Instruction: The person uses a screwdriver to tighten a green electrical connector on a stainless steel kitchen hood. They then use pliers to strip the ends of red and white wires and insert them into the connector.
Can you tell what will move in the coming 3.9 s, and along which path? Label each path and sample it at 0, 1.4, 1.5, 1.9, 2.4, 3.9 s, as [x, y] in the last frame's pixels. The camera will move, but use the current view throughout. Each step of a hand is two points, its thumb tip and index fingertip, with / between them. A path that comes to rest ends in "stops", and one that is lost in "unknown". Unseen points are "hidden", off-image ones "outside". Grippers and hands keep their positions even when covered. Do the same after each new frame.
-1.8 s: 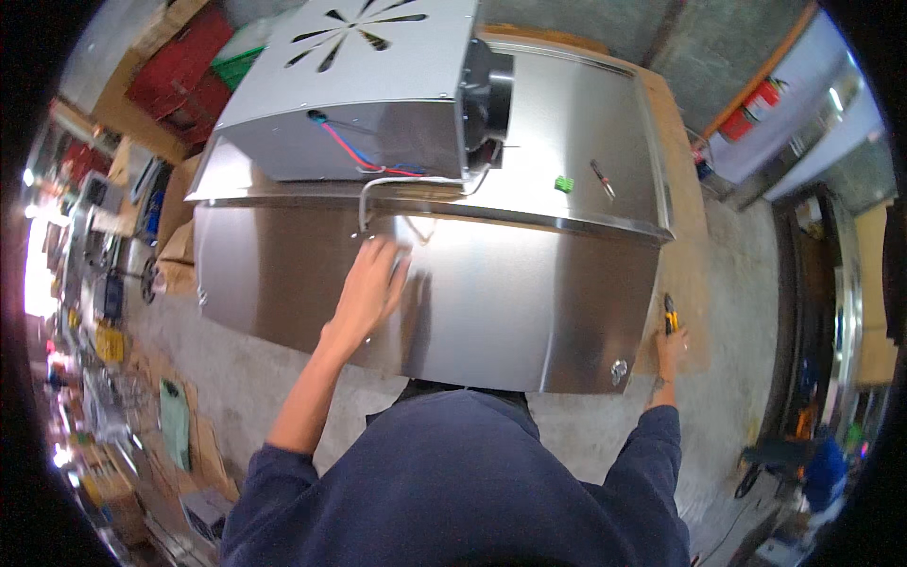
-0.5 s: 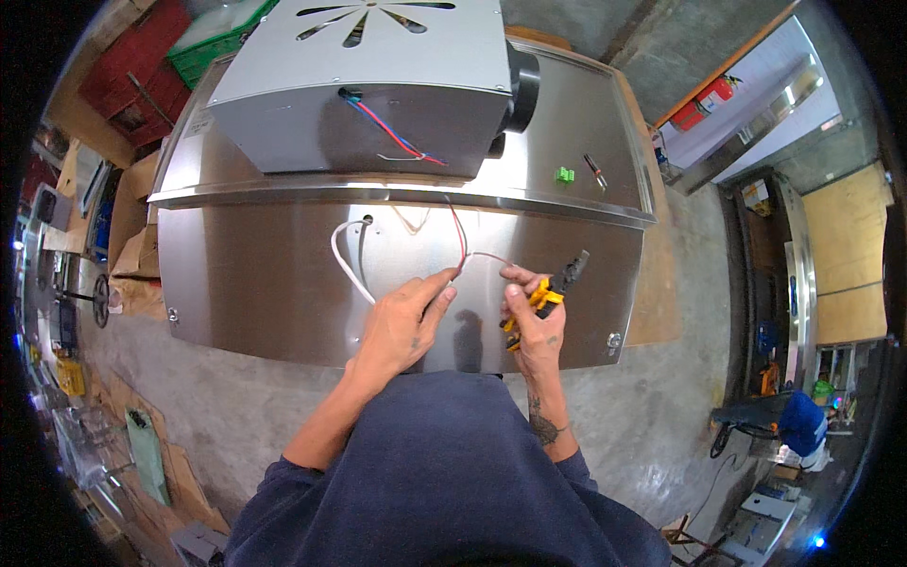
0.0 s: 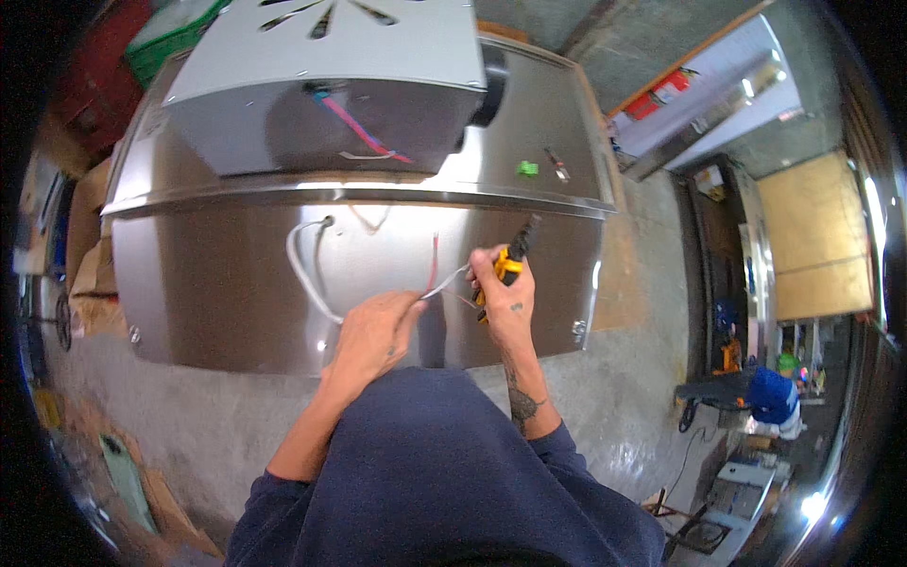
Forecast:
yellow-handled pliers: [509, 261] [587, 181] stops
left hand: [415, 309]/[418, 293] [424, 295]/[416, 272] [422, 295]/[417, 278] [426, 318]/[425, 305] [427, 311]/[428, 304] [422, 296]/[431, 279]
right hand: [478, 254]/[489, 259] [453, 269]/[444, 266] [454, 269]/[450, 268] [465, 298]/[459, 287] [470, 250]/[448, 240] [480, 270]/[447, 256]

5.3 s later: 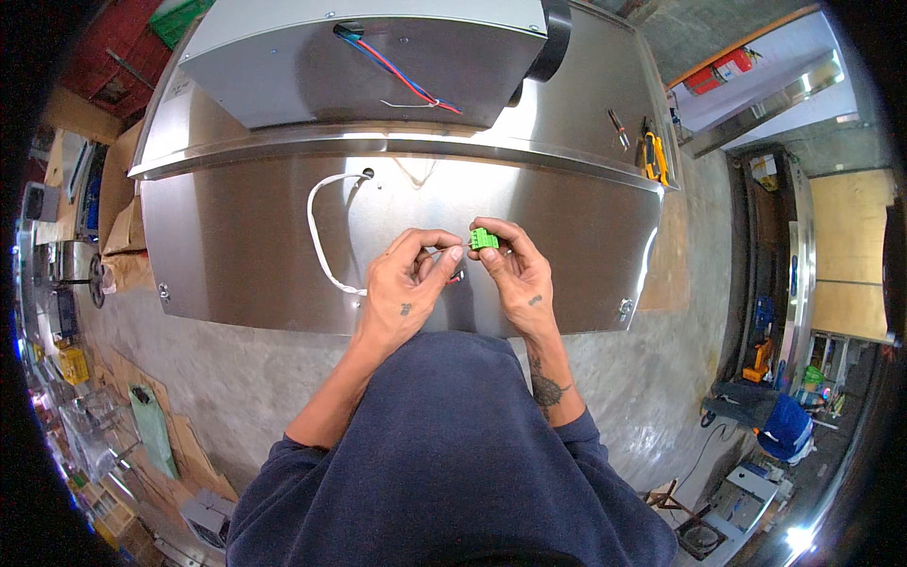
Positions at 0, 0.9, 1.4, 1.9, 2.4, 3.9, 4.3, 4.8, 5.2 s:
green electrical connector: [483, 240] [477, 247] [479, 240] [477, 240] [479, 238] [481, 238] [475, 239] [463, 239] [466, 240]
left hand: [456, 256]/[452, 244] [453, 262]/[450, 254] [457, 256]/[455, 243] [457, 254]/[455, 245] [462, 257]/[459, 244] [464, 258]/[461, 245] [457, 255]/[451, 240] [459, 259]/[453, 227] [457, 258]/[454, 226]
right hand: [483, 250]/[476, 223] [475, 259]/[468, 233] [475, 252]/[473, 226] [473, 252]/[471, 225] [479, 249]/[476, 222] [481, 251]/[480, 224] [474, 251]/[474, 224] stops

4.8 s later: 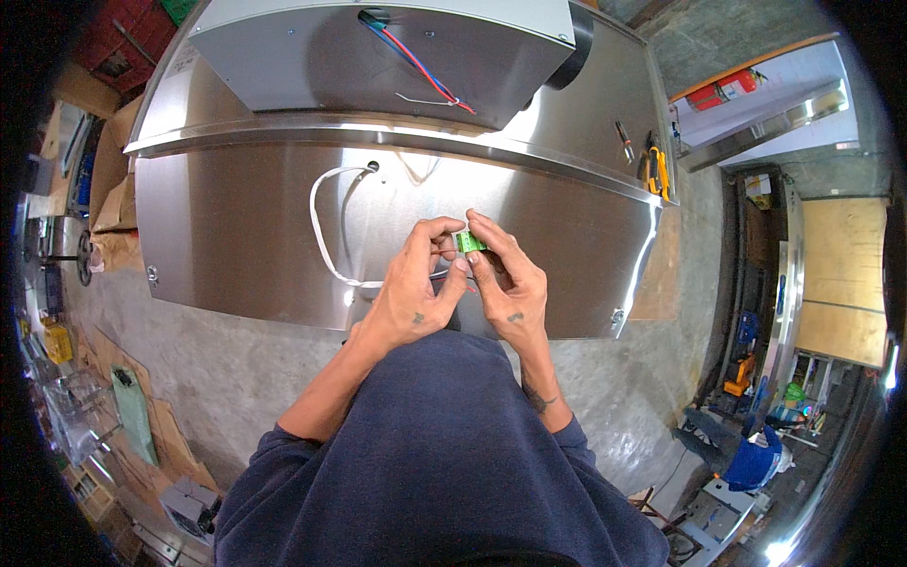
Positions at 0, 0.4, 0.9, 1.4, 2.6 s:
small screwdriver: [625, 142] [625, 142] [625, 142] [625, 142] [556, 200]
right hand: [468, 259]/[472, 222] [474, 257]/[483, 212] [476, 258]/[488, 211] [477, 258]/[483, 211] [547, 201]/[572, 158]

